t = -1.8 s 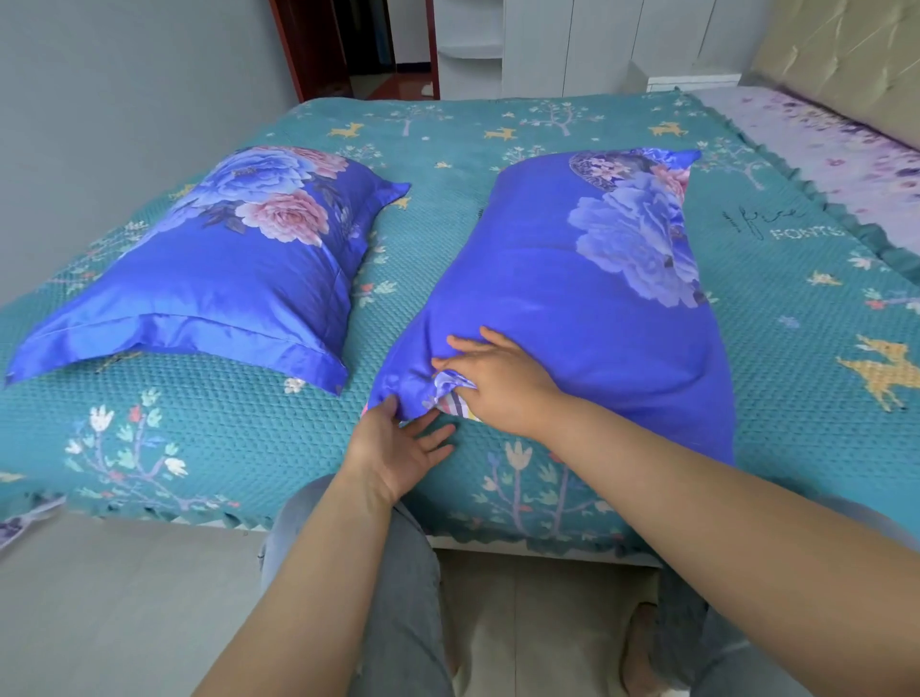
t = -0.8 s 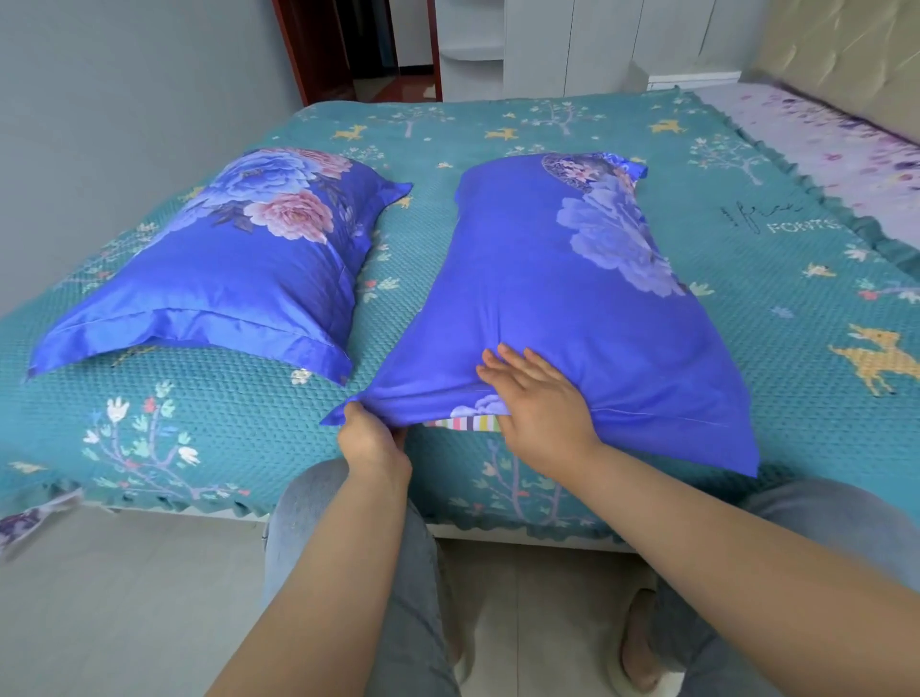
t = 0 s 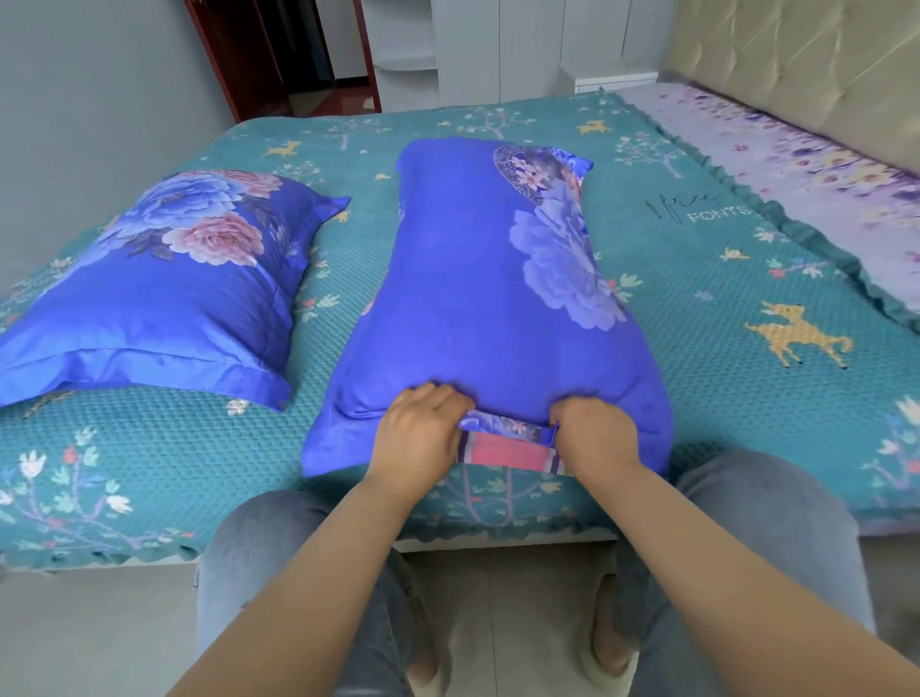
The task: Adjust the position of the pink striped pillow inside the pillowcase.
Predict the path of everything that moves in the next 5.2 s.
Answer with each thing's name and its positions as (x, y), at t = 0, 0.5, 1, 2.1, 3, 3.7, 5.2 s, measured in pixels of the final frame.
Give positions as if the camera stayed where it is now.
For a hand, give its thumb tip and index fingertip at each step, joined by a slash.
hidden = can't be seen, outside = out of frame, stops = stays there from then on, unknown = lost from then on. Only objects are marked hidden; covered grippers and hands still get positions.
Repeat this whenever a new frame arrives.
blue floral pillowcase: (493, 295) (496, 288) (491, 307) (465, 179) (467, 207) (458, 219) (474, 228)
pink striped pillow: (509, 451) hidden hidden (528, 279) (515, 323) (521, 322) (589, 322)
left hand: (448, 420)/(462, 414) (437, 522)/(454, 503) (442, 434)/(447, 440) (588, 386)/(596, 385) (422, 280)/(396, 264) (382, 337)/(391, 317) (502, 293)/(484, 303)
right hand: (574, 422)/(560, 421) (571, 477)/(555, 472) (553, 336)/(578, 315) (410, 269)/(405, 239) (467, 331)/(477, 287) (457, 349)/(482, 288) (495, 333)/(479, 294)

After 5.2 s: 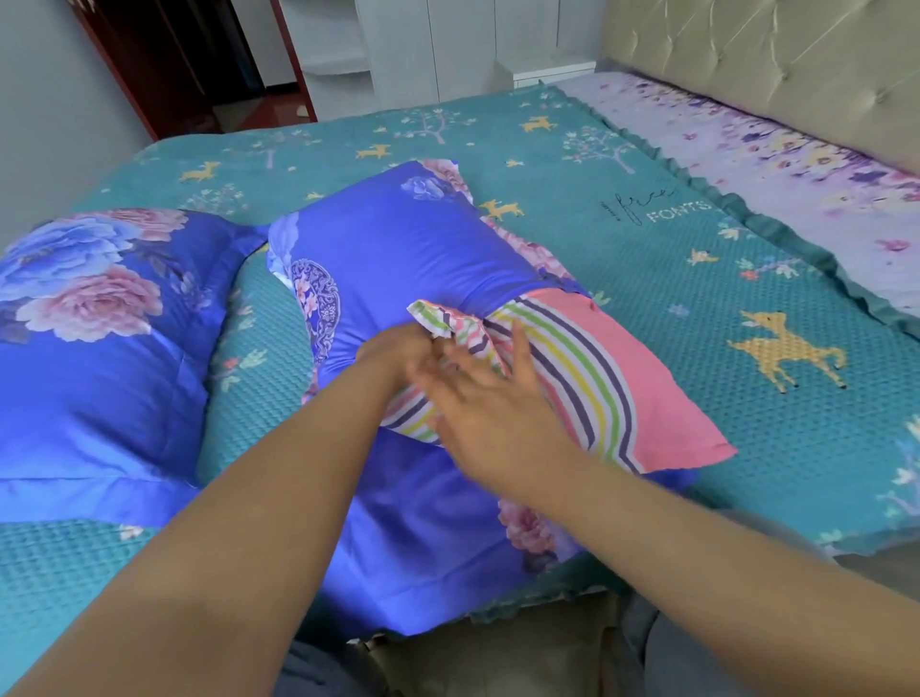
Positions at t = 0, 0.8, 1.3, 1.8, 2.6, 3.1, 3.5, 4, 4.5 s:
blue floral pillowcase: (410, 273) (426, 285) (444, 274) (444, 274) (395, 271) (400, 274) (400, 274) (400, 274) (436, 409)
pink striped pillow: (561, 374) (521, 370) (540, 372) (531, 367) (454, 370) (445, 380) (450, 374) (456, 358) (460, 309)
left hand: (454, 343)/(435, 353) (539, 353)/(496, 312) (540, 357)/(520, 317) (537, 364)/(515, 316) (451, 396)/(424, 331) (454, 411)/(421, 320) (473, 466)/(449, 362) (472, 410)/(448, 343) (448, 325)/(435, 269)
right hand: (447, 409)/(423, 361) (536, 345)/(544, 304) (638, 360)/(664, 424) (669, 390)/(682, 414) (409, 324)/(411, 327) (399, 338)/(386, 315) (398, 294)/(408, 353) (463, 269)/(441, 280) (462, 386)/(463, 375)

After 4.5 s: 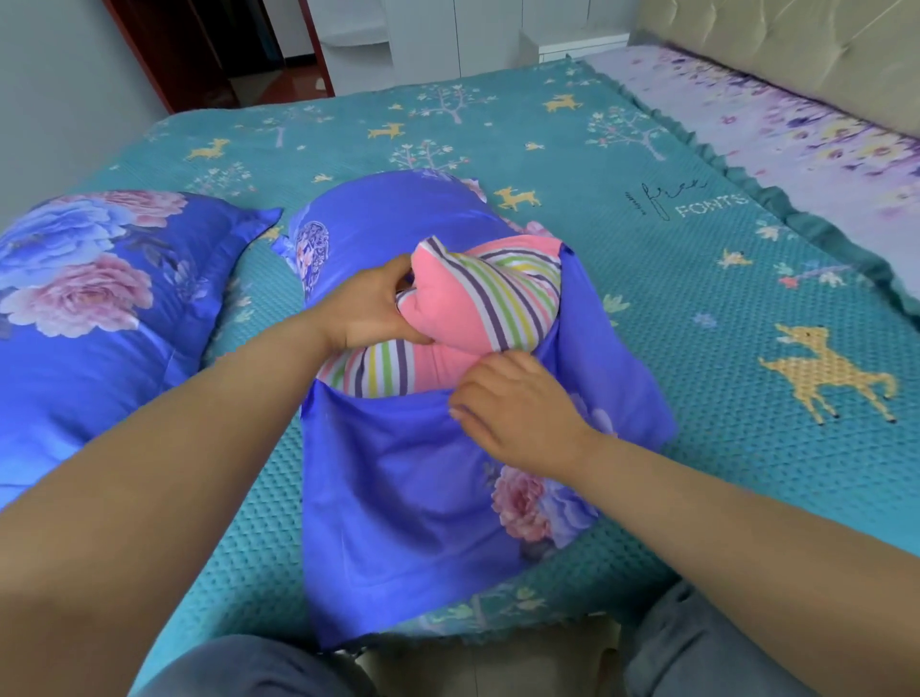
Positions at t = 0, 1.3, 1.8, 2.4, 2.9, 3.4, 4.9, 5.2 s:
blue floral pillowcase: (431, 424) (451, 393) (440, 381) (449, 370) (460, 367) (474, 352) (420, 363) (401, 354)
pink striped pillow: (460, 319) (454, 292) (442, 286) (452, 287) (445, 282) (443, 299) (387, 306) (370, 303)
left hand: (445, 338)/(435, 272) (433, 300)/(417, 218) (420, 311)/(411, 275) (447, 331)/(423, 286) (461, 377)/(434, 272) (448, 353)/(431, 293) (390, 382)/(398, 327) (347, 385)/(300, 320)
right hand: (458, 407)/(460, 393) (449, 433)/(486, 396) (494, 351)/(471, 350) (493, 327)/(436, 288) (482, 338)/(468, 306) (484, 329)/(469, 309) (431, 332)/(402, 317) (414, 338)/(389, 289)

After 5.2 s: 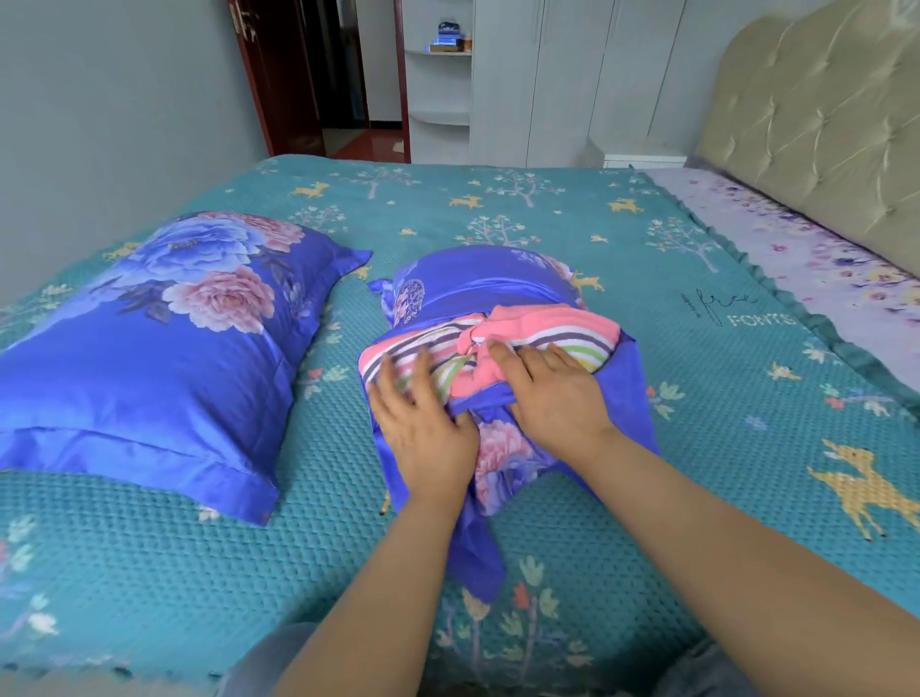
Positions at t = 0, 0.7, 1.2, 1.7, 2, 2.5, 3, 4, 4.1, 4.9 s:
blue floral pillowcase: (492, 400) (504, 371) (516, 380) (518, 419) (503, 412) (495, 432) (499, 408) (517, 405) stops
pink striped pillow: (489, 352) (461, 327) (454, 355) (491, 361) hidden hidden hidden hidden hidden hidden
left hand: (457, 417)/(428, 355) (445, 374)/(433, 376) (463, 375)/(467, 362) (447, 391)/(431, 348) (424, 388)/(421, 409) (451, 410)/(419, 411) (411, 393)/(389, 396) (580, 478)/(557, 433) (583, 481)/(560, 434) (574, 492)/(550, 473)
right hand: (520, 389)/(502, 343) (537, 349)/(531, 344) (560, 365)/(556, 345) (537, 413)/(548, 386) (511, 379)/(529, 375) (502, 403)/(519, 393) (520, 405)/(543, 370) (626, 426)/(594, 451) (626, 449)/(595, 481) (625, 507)/(628, 518)

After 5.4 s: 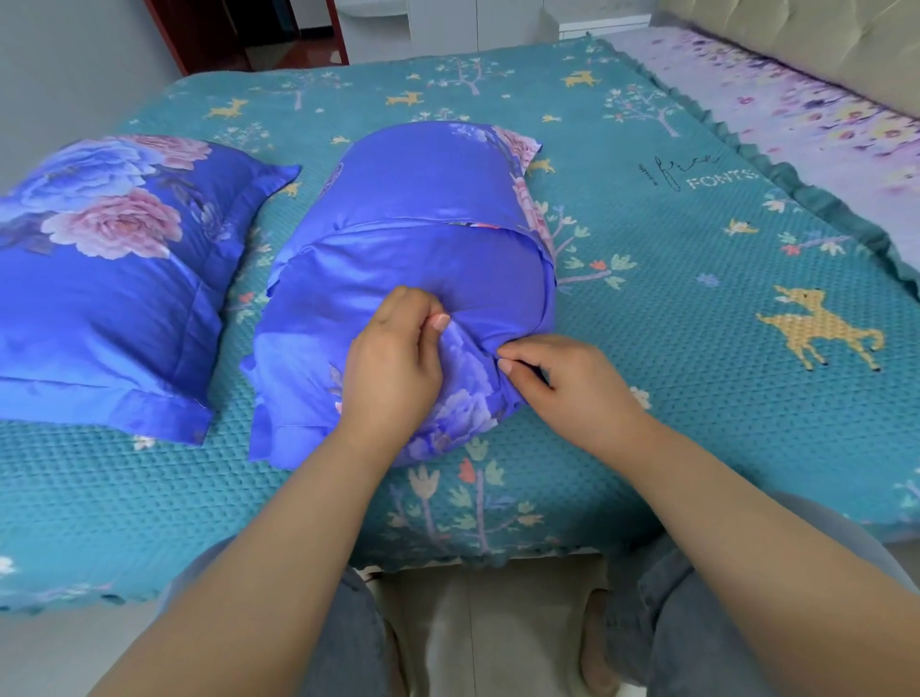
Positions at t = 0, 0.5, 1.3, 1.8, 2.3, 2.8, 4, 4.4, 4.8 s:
blue floral pillowcase: (417, 273) (404, 270) (389, 261) (413, 272) (420, 290) (419, 289) (501, 262) (503, 262) (500, 254)
left hand: (432, 314)/(433, 322) (405, 314)/(415, 331) (347, 292)/(361, 302) (435, 341)/(439, 348) (485, 375)/(470, 340) (495, 370)/(482, 361) (449, 375)/(405, 351) (410, 352)/(406, 361) (413, 330)/(411, 347)
right hand: (502, 358)/(493, 357) (466, 408)/(442, 333) (419, 407)/(372, 330) (463, 440)/(481, 392) (508, 365)/(525, 355) (488, 363)/(514, 359) (459, 373)/(471, 336) (439, 384)/(468, 357) (451, 377)/(473, 364)

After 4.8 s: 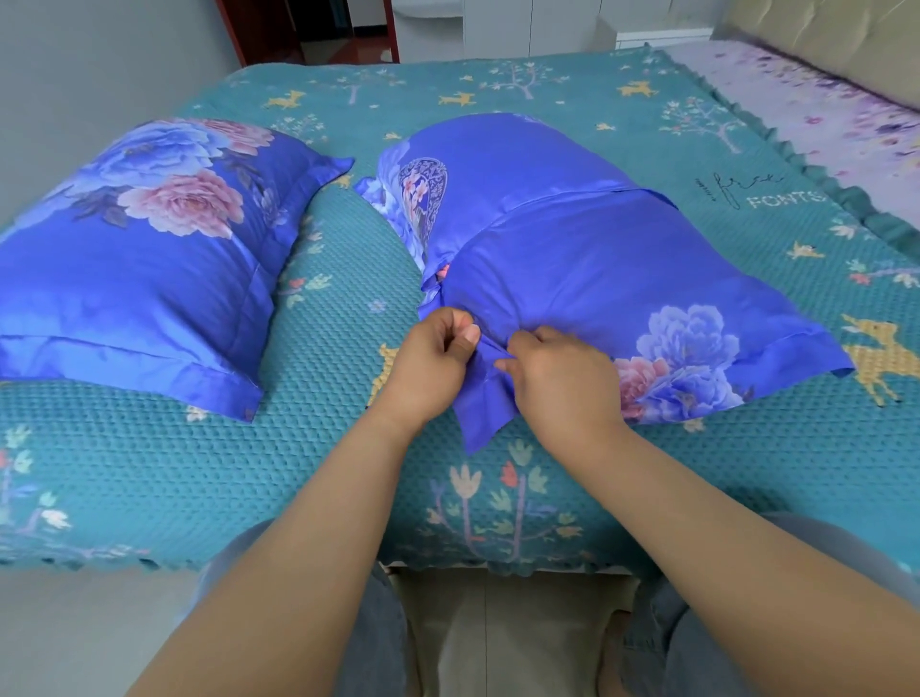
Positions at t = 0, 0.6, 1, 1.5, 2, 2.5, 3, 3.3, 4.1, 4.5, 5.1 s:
blue floral pillowcase: (568, 259) (580, 255) (574, 252) (569, 247) (582, 245) (582, 230) (578, 256) (573, 259) (573, 269) (495, 284) (482, 276)
left hand: (471, 329)/(470, 345) (535, 366)/(536, 330) (530, 414)/(519, 329) (555, 394)/(536, 311) (568, 386)/(558, 309) (585, 343)/(586, 262) (513, 397)/(515, 364) (495, 416)/(493, 378) (501, 355)/(496, 356) (369, 336)/(377, 354) (469, 305)/(439, 241)
right hand: (504, 379)/(529, 368) (542, 318)/(547, 327) (558, 307)/(560, 304) (564, 300)/(576, 284) (616, 221)/(622, 231) (634, 213)/(633, 228) (565, 270)/(576, 274) (560, 284)/(569, 286) (592, 265)/(620, 236) (492, 360)/(511, 279) (482, 326)/(498, 244)

